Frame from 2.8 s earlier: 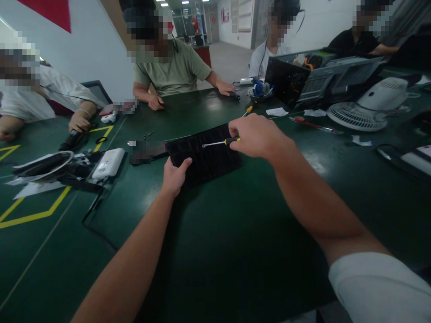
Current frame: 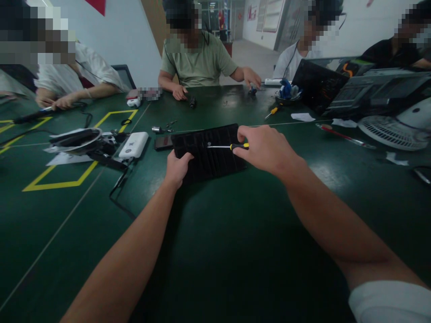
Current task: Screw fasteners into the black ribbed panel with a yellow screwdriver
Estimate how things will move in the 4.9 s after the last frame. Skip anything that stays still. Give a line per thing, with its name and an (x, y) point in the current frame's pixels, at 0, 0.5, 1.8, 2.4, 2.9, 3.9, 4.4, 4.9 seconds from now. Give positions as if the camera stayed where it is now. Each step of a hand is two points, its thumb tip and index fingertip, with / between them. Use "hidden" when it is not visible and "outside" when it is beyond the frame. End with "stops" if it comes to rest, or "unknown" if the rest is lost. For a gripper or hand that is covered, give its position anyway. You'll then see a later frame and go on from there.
right hand: (238, 149)/(240, 144) (242, 141)/(243, 137) (241, 144)/(242, 139) (243, 144)/(242, 140) (243, 145)/(242, 142) (238, 142)/(237, 142) stops

